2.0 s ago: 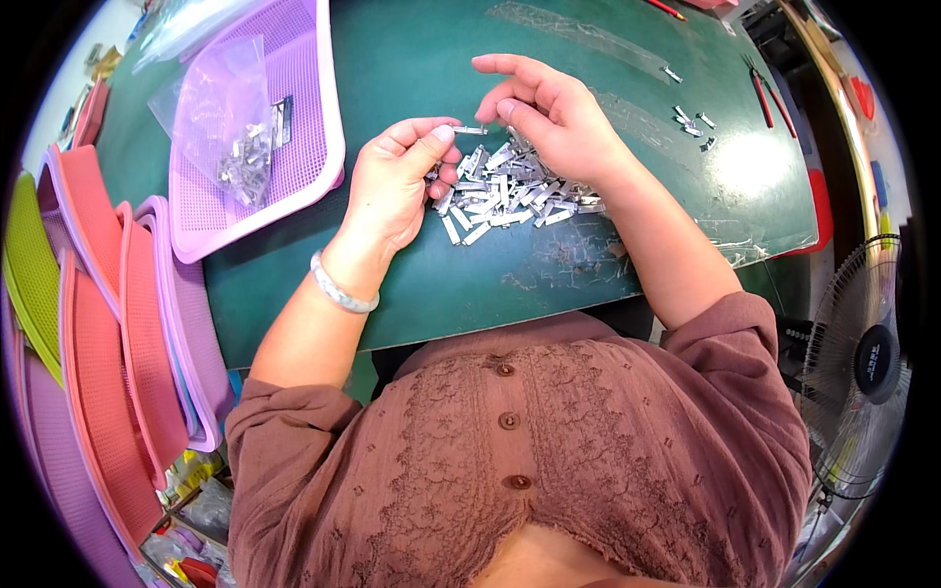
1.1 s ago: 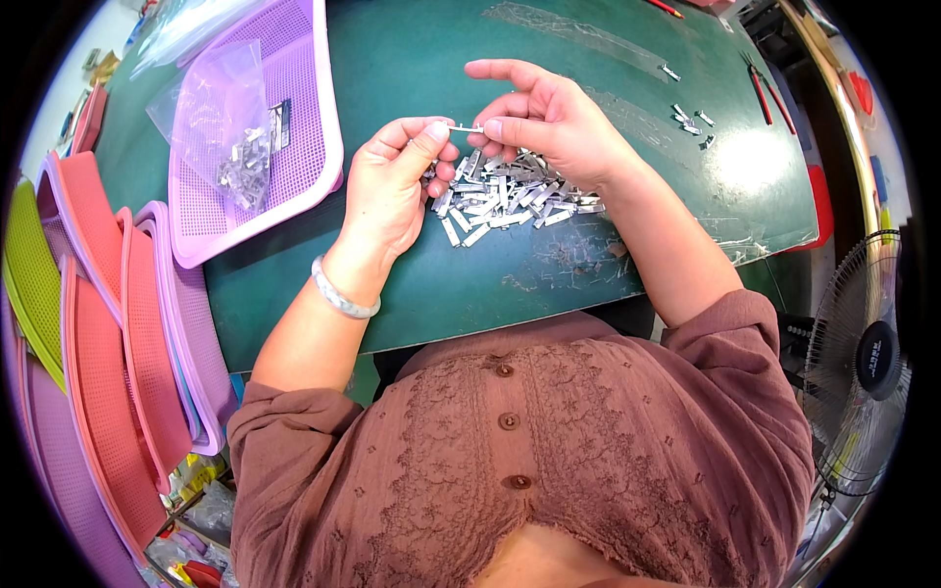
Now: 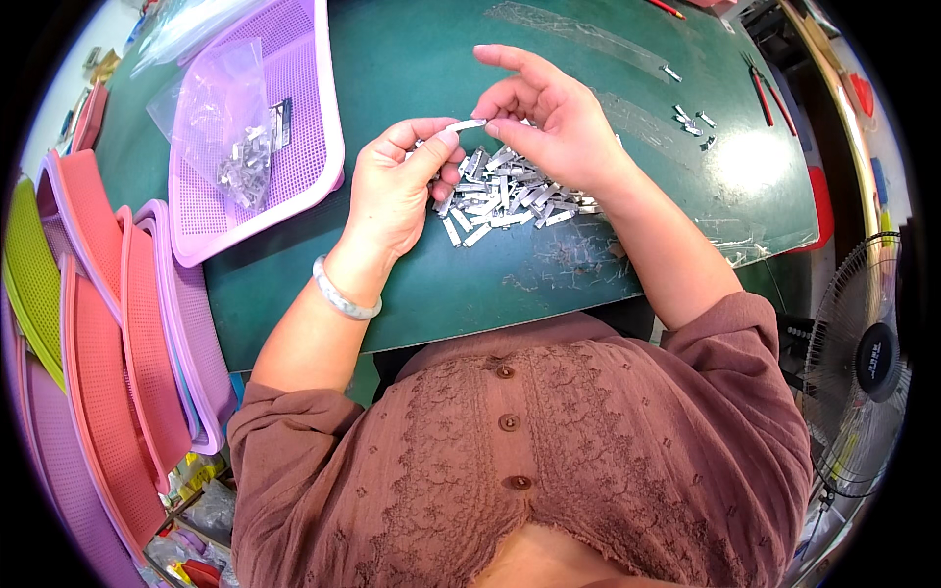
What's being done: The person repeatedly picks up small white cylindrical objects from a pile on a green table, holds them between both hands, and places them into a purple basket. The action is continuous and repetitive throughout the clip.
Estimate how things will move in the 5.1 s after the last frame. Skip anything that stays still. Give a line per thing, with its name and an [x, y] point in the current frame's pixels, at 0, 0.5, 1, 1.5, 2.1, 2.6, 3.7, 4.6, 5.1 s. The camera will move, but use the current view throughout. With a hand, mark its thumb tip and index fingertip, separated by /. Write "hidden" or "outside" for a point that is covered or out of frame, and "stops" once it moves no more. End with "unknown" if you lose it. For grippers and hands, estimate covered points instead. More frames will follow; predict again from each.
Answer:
handful of small metal clips: [432, 174] [431, 173] [429, 167] [439, 182] [432, 177] [430, 174] hidden [423, 168] [413, 164]
left hand: [448, 133]/[456, 127] [439, 130]/[449, 126] [428, 129]/[439, 128] [450, 135]/[458, 147] [443, 132]/[451, 148] [441, 128]/[453, 151] [451, 139]/[453, 129] [424, 130]/[433, 125] [411, 120]/[421, 120]
right hand: [495, 126]/[479, 57] [499, 119]/[482, 54] [493, 142]/[456, 101] [492, 128]/[474, 78] [490, 132]/[469, 81] [491, 130]/[470, 81] [492, 132]/[472, 70] [490, 147]/[451, 109] [472, 160]/[434, 116]

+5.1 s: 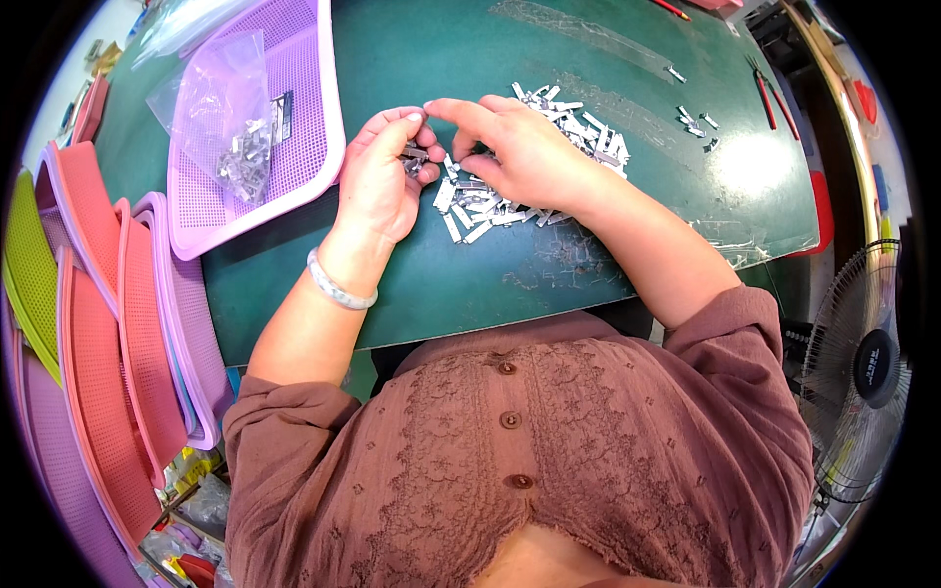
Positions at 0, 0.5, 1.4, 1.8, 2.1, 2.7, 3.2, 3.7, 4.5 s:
small white metal clip: hidden hidden [481, 136] [469, 124] [470, 125] [471, 123] [467, 121] [466, 120] hidden
handful of small metal clips: [415, 159] [431, 172] [432, 156] [436, 175] [435, 175] [436, 175] [438, 173] [433, 170] [425, 165]
left hand: [413, 115]/[423, 115] [438, 123]/[449, 127] [479, 147]/[476, 151] [449, 128]/[459, 133] [448, 127]/[459, 134] [450, 129]/[461, 136] [456, 132]/[459, 125] [453, 132]/[453, 122] [430, 126]/[439, 118]
right hand: [474, 156]/[437, 111] [485, 126]/[466, 76] [495, 123]/[474, 72] [495, 111]/[478, 70] [493, 117]/[477, 75] [492, 119]/[481, 66] [493, 122]/[481, 54] [499, 115]/[486, 50] [492, 125]/[462, 93]

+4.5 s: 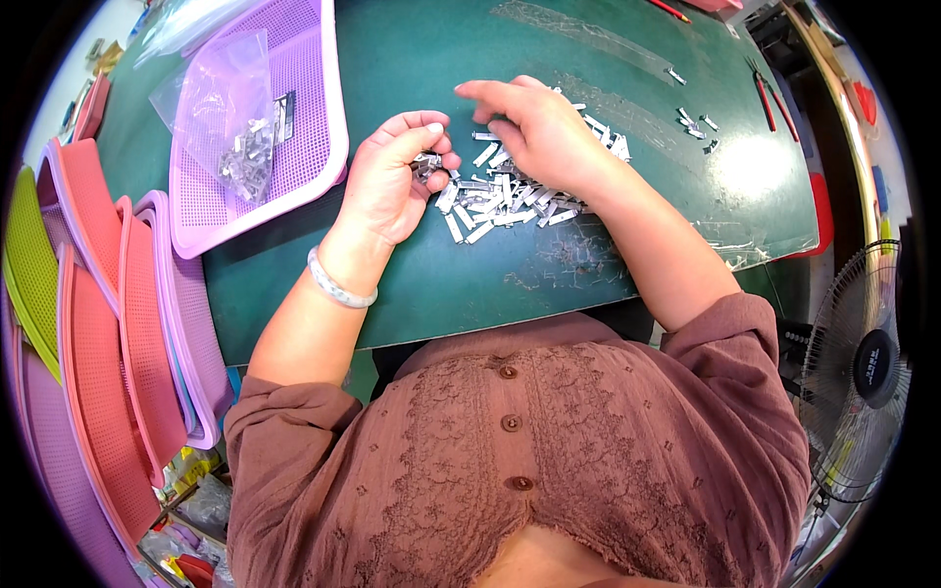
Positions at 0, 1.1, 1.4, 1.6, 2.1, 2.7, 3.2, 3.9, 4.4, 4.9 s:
small white metal clip: hidden hidden hidden hidden [491, 116] [488, 105] [474, 109] [476, 110] [471, 112] hidden
left hand: [432, 126]/[440, 119] [207, 68]/[213, 61] [212, 97]/[228, 85] [214, 97]/[230, 84] [413, 50]/[423, 43] [471, 109]/[478, 108] [461, 113]/[469, 108] [464, 118]/[470, 104] [468, 118]/[470, 98] [452, 118]/[465, 101]
right hand: [493, 125]/[463, 94] [498, 154]/[455, 149] [484, 146]/[454, 133] [483, 144]/[449, 127] [493, 99]/[477, 69] [506, 85]/[493, 59] [502, 102]/[488, 72] [502, 104]/[489, 65] [510, 97]/[495, 55] [519, 126]/[488, 96]

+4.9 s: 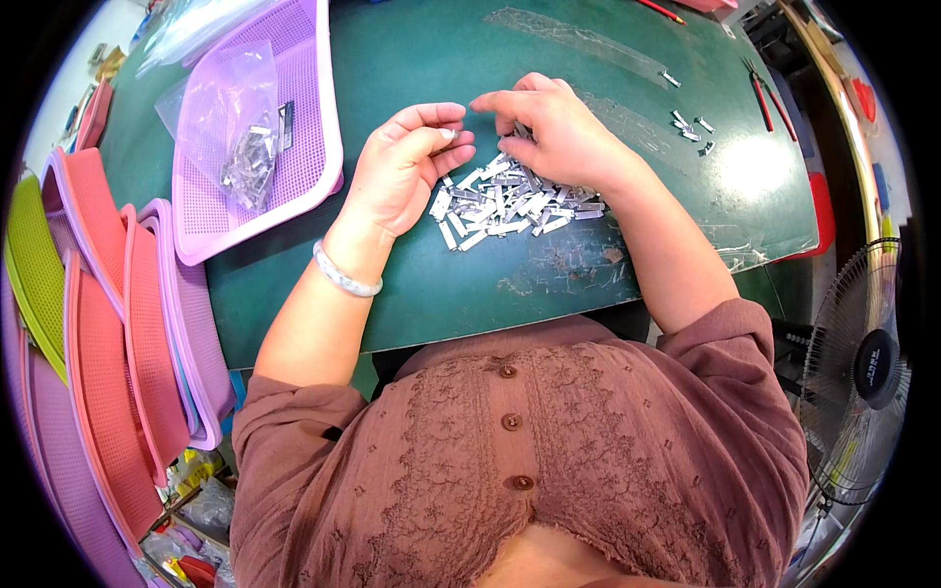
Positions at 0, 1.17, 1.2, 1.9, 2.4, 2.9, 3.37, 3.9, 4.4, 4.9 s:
small white metal clip: hidden hidden hidden hidden hidden hidden [511, 127] [484, 117] stops
handful of small metal clips: hidden hidden hidden hidden hidden [440, 143] [451, 157] [460, 172] hidden hidden
left hand: [445, 128]/[459, 111] [457, 126]/[464, 126] [457, 125]/[462, 124] [460, 126]/[459, 117] [462, 126]/[457, 110] [429, 117]/[438, 116] [448, 131]/[463, 125] [472, 133]/[485, 144] [471, 134]/[475, 136] [469, 131]/[474, 130]
right hand: [512, 134]/[481, 105] [500, 99]/[490, 67] [500, 100]/[490, 67] [498, 109]/[487, 72] [496, 115]/[484, 69] [529, 125]/[491, 99] [515, 108]/[496, 68] [501, 106]/[490, 62] stops

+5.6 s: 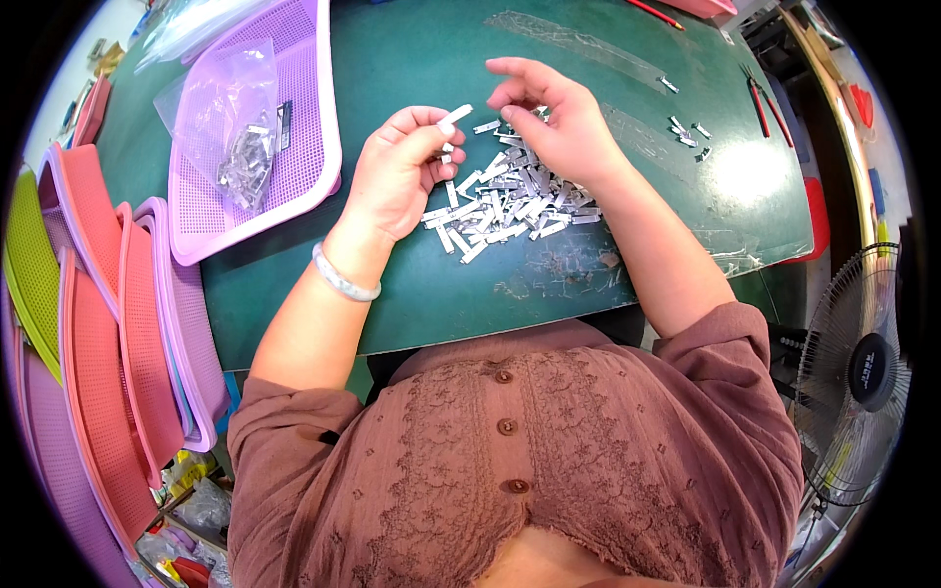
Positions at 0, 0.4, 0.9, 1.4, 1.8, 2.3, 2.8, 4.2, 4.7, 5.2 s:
small white metal clip: hidden hidden [480, 125] [479, 131] [474, 125] [473, 125] [473, 125] [448, 132] hidden hidden
small white metal clip: hidden hidden hidden hidden hidden hidden hidden hidden [493, 123] [476, 139]
handful of small metal clips: [445, 153] [431, 146] [445, 170] [442, 169] [440, 167] [443, 172] [443, 170] [439, 151] [444, 170] [447, 173]
left hand: [443, 124]/[451, 123] [423, 116]/[430, 121] [464, 128]/[469, 128] [459, 125]/[466, 139] [454, 122]/[463, 135] [459, 126]/[465, 131] [456, 124]/[469, 136] [434, 119]/[446, 123] [455, 130]/[466, 134] [459, 126]/[471, 135]
right hand: [506, 116]/[491, 72] [510, 117]/[486, 91] [500, 117]/[487, 84] [499, 118]/[484, 84] [497, 125]/[481, 89] [496, 128]/[481, 85] [496, 126]/[481, 86] [516, 108]/[497, 72] [514, 120]/[487, 83] [492, 130]/[469, 82]

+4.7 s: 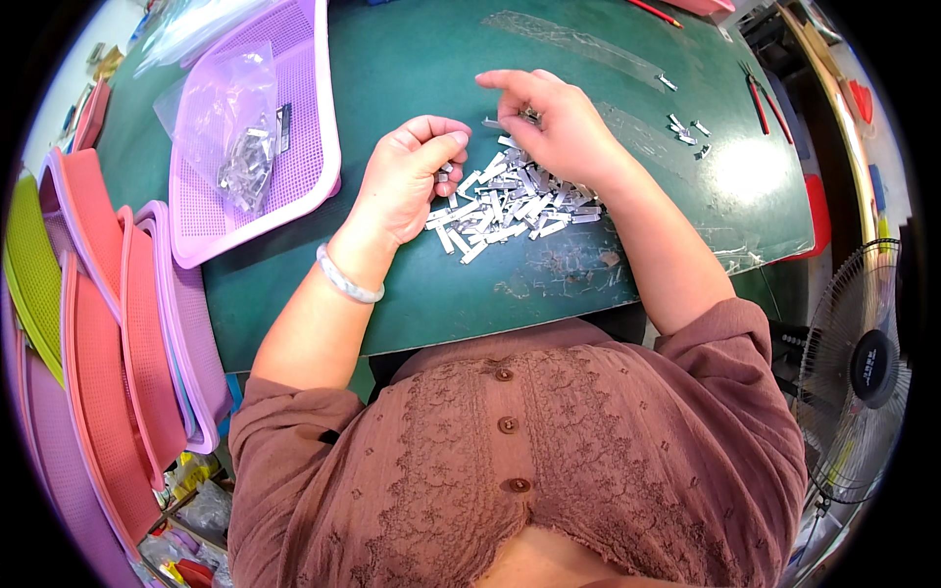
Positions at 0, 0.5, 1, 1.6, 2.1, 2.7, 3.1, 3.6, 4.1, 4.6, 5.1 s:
small white metal clip: [493, 123] [475, 139] [466, 129] [466, 124] [471, 124] [473, 120] [470, 122] [472, 122] hidden hidden hidden
handful of small metal clips: [444, 171] [446, 173] [440, 170] [439, 165] [441, 170] [440, 167] [443, 164] [444, 162] [453, 152] [427, 153] [450, 187]
left hand: [454, 131]/[466, 134] [459, 127]/[470, 135] [451, 123]/[459, 132] [438, 118]/[466, 130] [446, 121]/[466, 133] [452, 125]/[460, 127] [454, 128]/[462, 118] [449, 124]/[461, 113] [427, 109]/[463, 115] [426, 127]/[443, 112] [472, 141]/[480, 150]
right hand: [514, 120]/[486, 84] [491, 131]/[468, 82] [486, 137]/[469, 81] [495, 119]/[481, 69] [495, 120]/[484, 71] [496, 121]/[483, 69] [495, 124]/[483, 68] [491, 129]/[477, 73] [491, 128]/[473, 75] [486, 156]/[457, 126] [487, 132]/[470, 82]

